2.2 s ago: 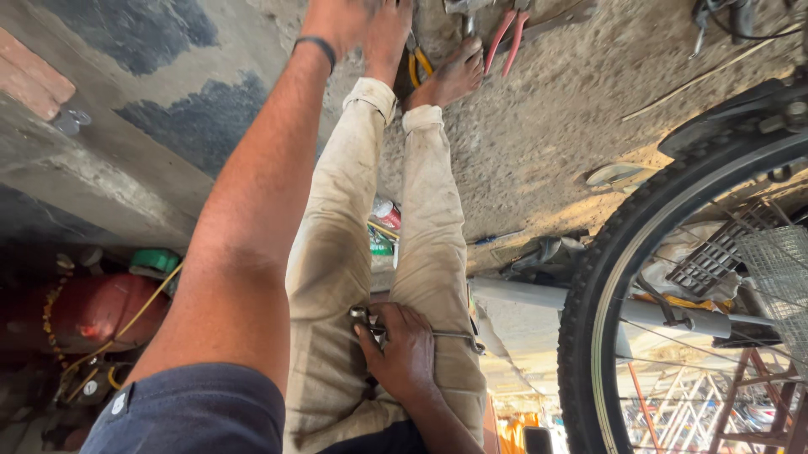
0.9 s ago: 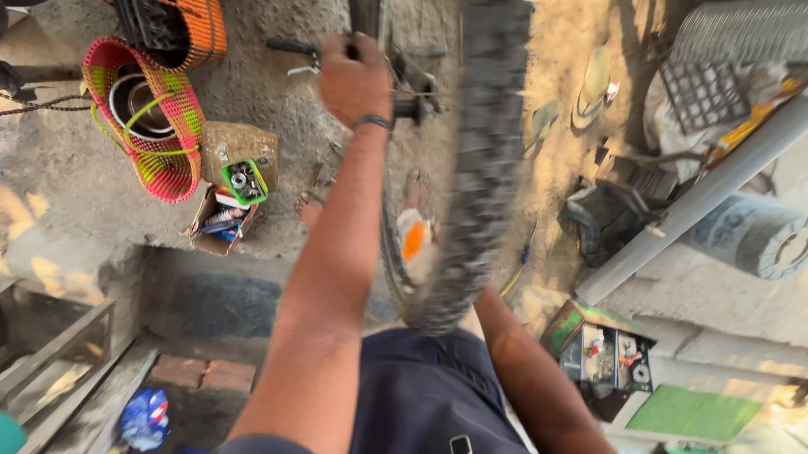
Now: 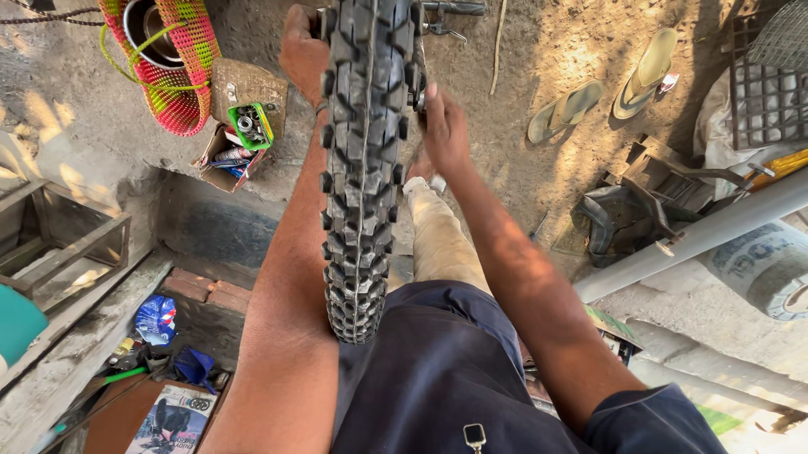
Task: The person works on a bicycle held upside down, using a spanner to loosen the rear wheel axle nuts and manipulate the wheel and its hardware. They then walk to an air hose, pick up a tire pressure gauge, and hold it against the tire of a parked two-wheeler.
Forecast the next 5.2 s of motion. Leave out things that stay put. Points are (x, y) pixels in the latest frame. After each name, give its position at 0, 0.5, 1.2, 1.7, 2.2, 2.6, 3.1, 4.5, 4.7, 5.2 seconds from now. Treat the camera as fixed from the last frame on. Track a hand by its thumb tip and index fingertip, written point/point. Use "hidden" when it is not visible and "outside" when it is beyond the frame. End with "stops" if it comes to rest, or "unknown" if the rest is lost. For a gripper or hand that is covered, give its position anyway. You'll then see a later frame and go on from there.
silver offset ring spanner: (422, 69) (442, 31) (466, 169) (496, 109) (447, 29) (415, 174) (429, 133) (436, 162) (438, 150) (505, 158)
bicycle with knobby tire and orange reflector: (369, 126) (370, 127) (359, 127) (355, 131) (359, 130) (363, 128) (360, 134) (381, 133) (375, 123) (388, 66)
left hand: (333, 1)/(316, 20) outside/(317, 10) (352, 99)/(339, 108) (340, 62)/(325, 73) (363, 92)/(347, 101) (341, 33)/(323, 46) (352, 62)/(335, 73) outside/(318, 7) outside/(319, 2) outside
right hand: (428, 83)/(427, 110) (458, 69)/(464, 35) (453, 138)/(452, 100) (482, 124)/(481, 77) (444, 101)/(450, 66) (419, 154)/(422, 129) (417, 150)/(433, 124) (426, 201)/(432, 218) (428, 179)/(426, 197) (491, 182)/(483, 204)

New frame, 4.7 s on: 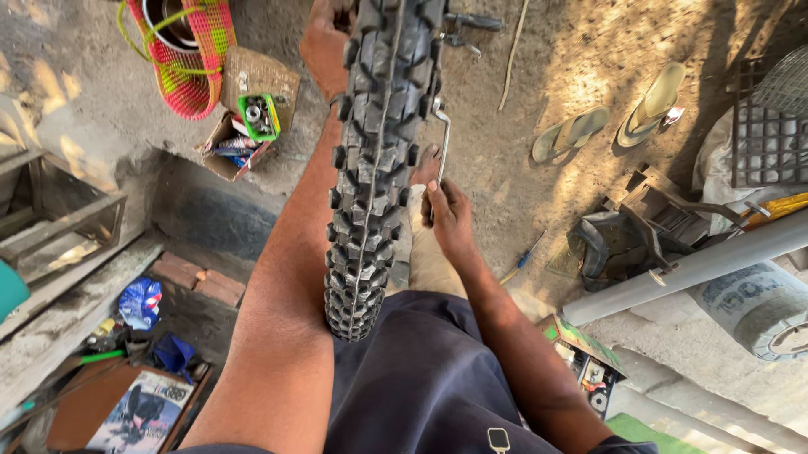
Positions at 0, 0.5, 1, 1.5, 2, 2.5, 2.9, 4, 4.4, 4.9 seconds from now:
silver offset ring spanner: (443, 159) (507, 173) (360, 240) (93, 364) (278, 308) (284, 278) (265, 185) (335, 101) (342, 24) (338, 22)
bicycle with knobby tire and orange reflector: (384, 126) (402, 72) (389, 97) (359, 261) (407, 209) (401, 148) (384, 145) (381, 94) stops
left hand: outside/(340, 3) outside/(350, 2) (272, 95)/(314, 117) (199, 375)/(216, 361) (330, 309)/(344, 301) (294, 289)/(287, 253) (272, 191)/(275, 175) (343, 111)/(345, 82) (334, 46)/(344, 18) (331, 55)/(333, 73)
right hand: (431, 186)/(427, 204) (492, 196)/(482, 216) (356, 313)/(363, 299) (296, 219)/(256, 248) (424, 268)/(406, 290) (492, 187)/(480, 212) (485, 89)/(476, 98) (480, 36)/(473, 47) (469, 33)/(472, 44) (474, 43)/(474, 55)

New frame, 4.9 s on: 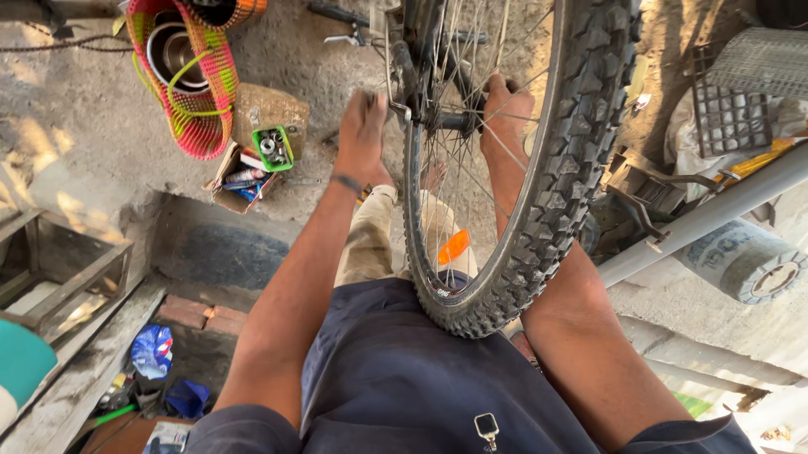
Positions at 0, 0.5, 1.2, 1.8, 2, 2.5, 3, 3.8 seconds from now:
silver offset ring spanner: (388, 61) (399, 50) (383, 121) (388, 180) (398, 44) (396, 96) (405, 60) (390, 118)
left hand: (384, 90)/(381, 105) (362, 111)/(375, 127) (371, 120)/(382, 140) (353, 117)/(367, 153) (357, 96)/(370, 132) (371, 89)/(389, 110) (366, 90)/(381, 127) (383, 123)/(396, 144)
right hand: (497, 65)/(495, 74) (495, 65)/(485, 82) (494, 68)/(486, 81) (493, 70)/(491, 83) (491, 70)/(484, 86) (494, 70)/(489, 86) (492, 66)/(491, 91) (490, 77)/(487, 84)

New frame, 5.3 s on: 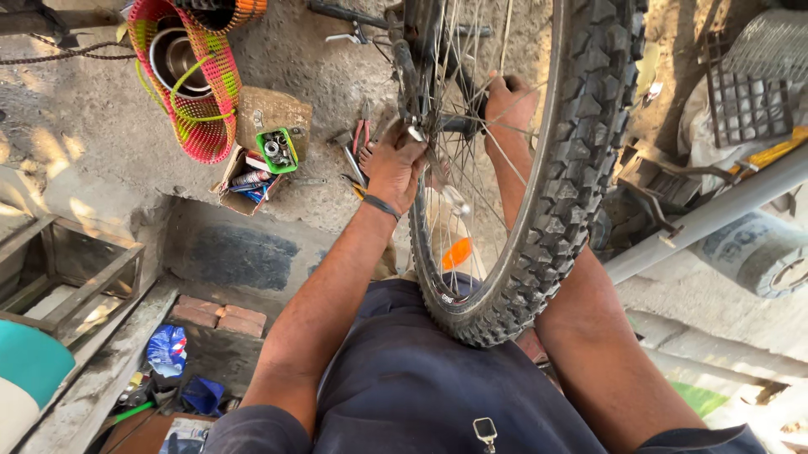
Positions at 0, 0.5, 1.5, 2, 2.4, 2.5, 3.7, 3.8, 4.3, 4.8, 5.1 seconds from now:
silver offset ring spanner: (434, 172) (416, 182) (400, 196) (413, 151) (393, 145) (389, 128) (388, 193) (394, 191) (400, 117) (388, 204) (391, 204)
left hand: (425, 135)/(413, 109) (399, 117)/(394, 110) (418, 131)/(408, 134) (417, 149)/(392, 110) (400, 142)/(395, 131) (391, 126)/(393, 112) (398, 151)/(390, 150) (399, 157)/(390, 152) (395, 124)/(396, 98) (402, 145)/(394, 147) (402, 148)/(397, 144)
right hand: (491, 65)/(489, 86) (494, 62)/(491, 82) (493, 63)/(489, 75) (495, 63)/(499, 68) (492, 69)/(493, 91) (494, 71)/(496, 94) (492, 72)/(486, 89) (491, 71)/(490, 91) (491, 71)/(498, 97) (490, 68)/(493, 92) (489, 64)/(492, 85)

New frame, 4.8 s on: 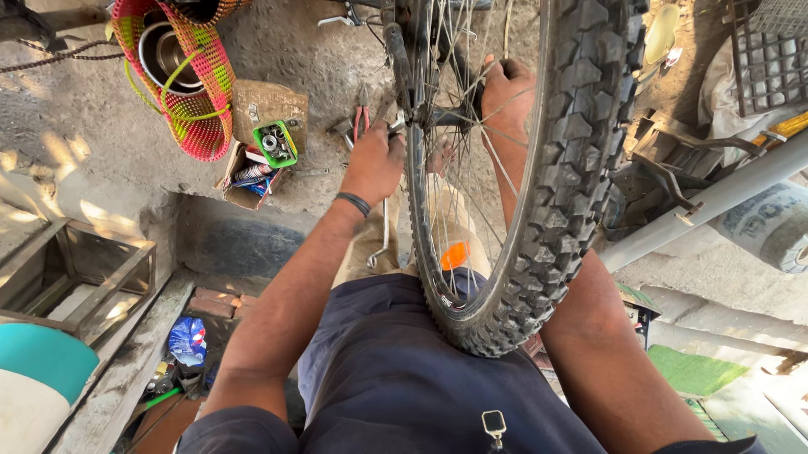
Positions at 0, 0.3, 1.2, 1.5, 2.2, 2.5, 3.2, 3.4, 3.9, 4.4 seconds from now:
silver offset ring spanner: (386, 199) (389, 199) (384, 199) (388, 190) (383, 126) (367, 190) (381, 126) (379, 144) (388, 122) (387, 138)
bicycle with knobby tire and orange reflector: (454, 119) (453, 119) (455, 118) (455, 115) (439, 109) (428, 120) (435, 114) (434, 123) (456, 116) (454, 110)
left hand: (397, 137)/(390, 139) (397, 141)/(393, 136) (389, 141)/(387, 122) (402, 140)/(391, 117) (385, 118)/(386, 101) (378, 131)/(377, 116) (387, 118)/(385, 96) (377, 122)/(374, 106) (393, 128)/(379, 115) (384, 128)/(377, 106)
right hand: (487, 49)/(493, 74) (487, 44)/(491, 67) (488, 48)/(489, 66) (475, 48)/(480, 57) (478, 41)/(488, 31) (472, 38)/(477, 45) (476, 45)/(481, 46) (474, 43)/(482, 48) (484, 43)/(486, 42) (481, 47)/(492, 61)

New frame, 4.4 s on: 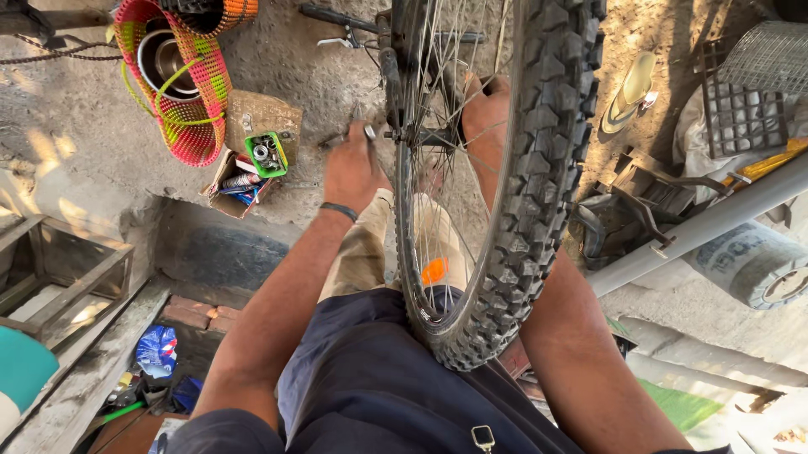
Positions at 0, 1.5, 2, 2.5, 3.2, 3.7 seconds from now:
silver offset ring spanner: (376, 158) (382, 213) (383, 139) (377, 206) (379, 137) (392, 125)
bicycle with knobby tire and orange reflector: (442, 136) (451, 134) (447, 133) (445, 133) (445, 130) (450, 119)
left hand: (374, 148)/(368, 127) (394, 155)/(385, 144) (390, 141)/(384, 125) (387, 148)/(383, 141) (384, 135)/(378, 118) (385, 130)/(377, 111)
right hand: (469, 80)/(479, 93) (471, 68)/(480, 83) (474, 68)/(475, 84) (470, 69)/(478, 85) (475, 66)/(480, 78) (475, 53)/(484, 75)

